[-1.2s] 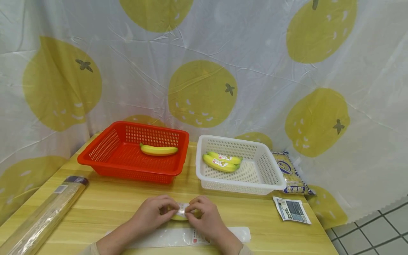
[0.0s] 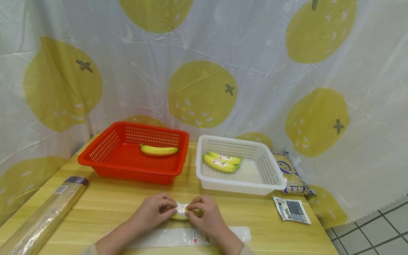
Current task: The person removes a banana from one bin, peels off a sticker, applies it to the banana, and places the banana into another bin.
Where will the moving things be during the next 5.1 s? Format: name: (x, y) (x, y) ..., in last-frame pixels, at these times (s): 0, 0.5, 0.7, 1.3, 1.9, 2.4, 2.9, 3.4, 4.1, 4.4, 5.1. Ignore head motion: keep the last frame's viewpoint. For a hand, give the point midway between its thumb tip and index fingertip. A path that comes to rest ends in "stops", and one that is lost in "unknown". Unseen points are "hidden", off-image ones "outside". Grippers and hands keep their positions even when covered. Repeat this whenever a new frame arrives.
yellow banana: (182, 215) (182, 215) (182, 215) (184, 215) (184, 215) (186, 213) (194, 212) (202, 211) (222, 167) (219, 174) (219, 173)
banana label sticker: (182, 209) (182, 211) (182, 211) (183, 210) (185, 212) (190, 210) (200, 210) (209, 209) (226, 165) (221, 173) (221, 172)
left hand: (173, 211) (176, 213) (178, 213) (180, 210) (178, 212) (181, 207) (198, 181) stops
right hand: (183, 213) (181, 213) (179, 212) (183, 210) (182, 213) (192, 211) (202, 212) (210, 213) (228, 170) (222, 177) (223, 176)

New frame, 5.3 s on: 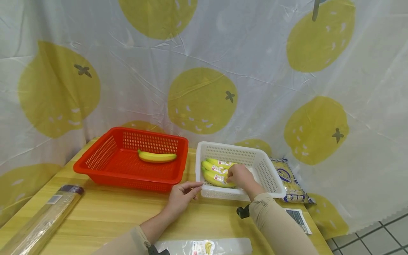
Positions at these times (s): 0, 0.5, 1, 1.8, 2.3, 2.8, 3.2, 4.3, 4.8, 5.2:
yellow banana: (157, 157) (157, 157) (157, 157) (158, 157) (160, 161) (160, 162) (160, 162) (148, 161) (161, 186) (185, 219)
left hand: (198, 188) (197, 187) (196, 187) (140, 154) (145, 161) (144, 164) (146, 164) (132, 162) (136, 189) (160, 217)
right hand: (223, 182) (223, 183) (204, 169) (168, 186) (168, 186) (168, 185) (169, 184) (169, 184) (185, 186) (210, 206)

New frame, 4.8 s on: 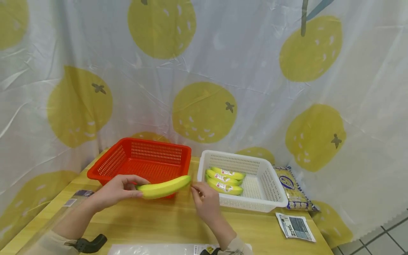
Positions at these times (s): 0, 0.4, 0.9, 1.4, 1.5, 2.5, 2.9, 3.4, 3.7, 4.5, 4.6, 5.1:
yellow banana: (163, 189) (185, 221) (182, 227) (181, 229) (180, 229) (181, 225) stops
banana label sticker: (204, 250) (204, 250) (204, 250) (204, 250) (204, 250) (184, 244) (180, 239) (179, 236) (179, 239) (178, 235) (177, 233) (177, 236)
white sticker backing strip: (178, 250) (178, 250) (178, 250) (178, 250) (178, 250) (171, 244) (169, 239) (169, 235) (170, 236) (171, 231) (180, 237) (146, 210)
left hand: (141, 191) (162, 218) (161, 223) (161, 225) (161, 223) (170, 240) (168, 238) (167, 233) (168, 234) (170, 229) (170, 233) (170, 241)
right hand: (185, 189) (209, 209) (202, 221) (205, 234) (205, 244) (183, 240) (186, 231) (189, 234) (186, 239) (183, 238) (180, 237) (173, 238)

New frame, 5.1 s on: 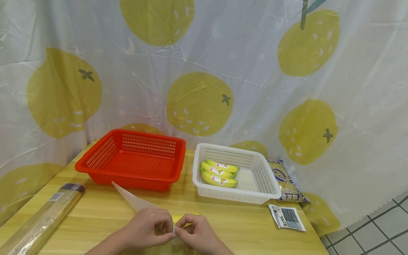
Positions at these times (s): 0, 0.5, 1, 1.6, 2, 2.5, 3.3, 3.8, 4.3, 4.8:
banana label sticker: (173, 231) hidden hidden hidden hidden hidden hidden hidden hidden (167, 236)
white sticker backing strip: (142, 205) (141, 205) (140, 205) (140, 205) (139, 206) (137, 207) (175, 239) (175, 240) (175, 240) (172, 243)

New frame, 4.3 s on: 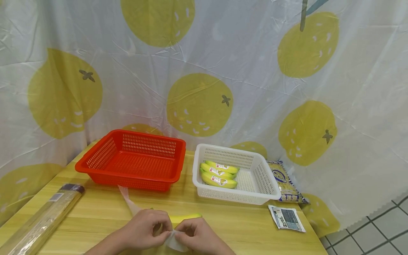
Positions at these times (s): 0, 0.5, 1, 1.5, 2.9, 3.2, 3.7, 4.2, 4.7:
banana label sticker: hidden (167, 237) (166, 236) (165, 235) (179, 213) (179, 217) (178, 217) (176, 223) (177, 222)
left hand: (165, 236) (162, 235) (159, 235) (156, 234) (165, 217) (168, 225) (167, 218) (167, 220) (168, 222)
right hand: (169, 236) (170, 239) (171, 241) (172, 244) (182, 215) (179, 216) (179, 214) (180, 222) (180, 221)

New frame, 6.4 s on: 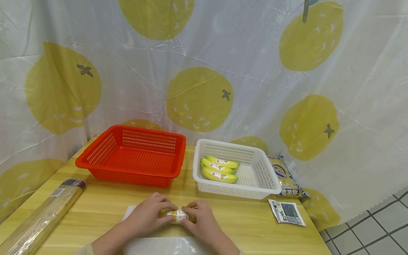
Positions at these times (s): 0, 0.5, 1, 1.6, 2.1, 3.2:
yellow banana: (176, 218) (180, 216) (194, 214) (222, 207) (218, 179) (218, 179)
banana label sticker: (178, 215) (186, 215) (202, 215) (238, 208) (225, 180) (224, 180)
left hand: (173, 216) (173, 205) (197, 179) stops
right hand: (176, 216) (187, 218) (201, 217) (232, 207) (223, 181) (223, 174)

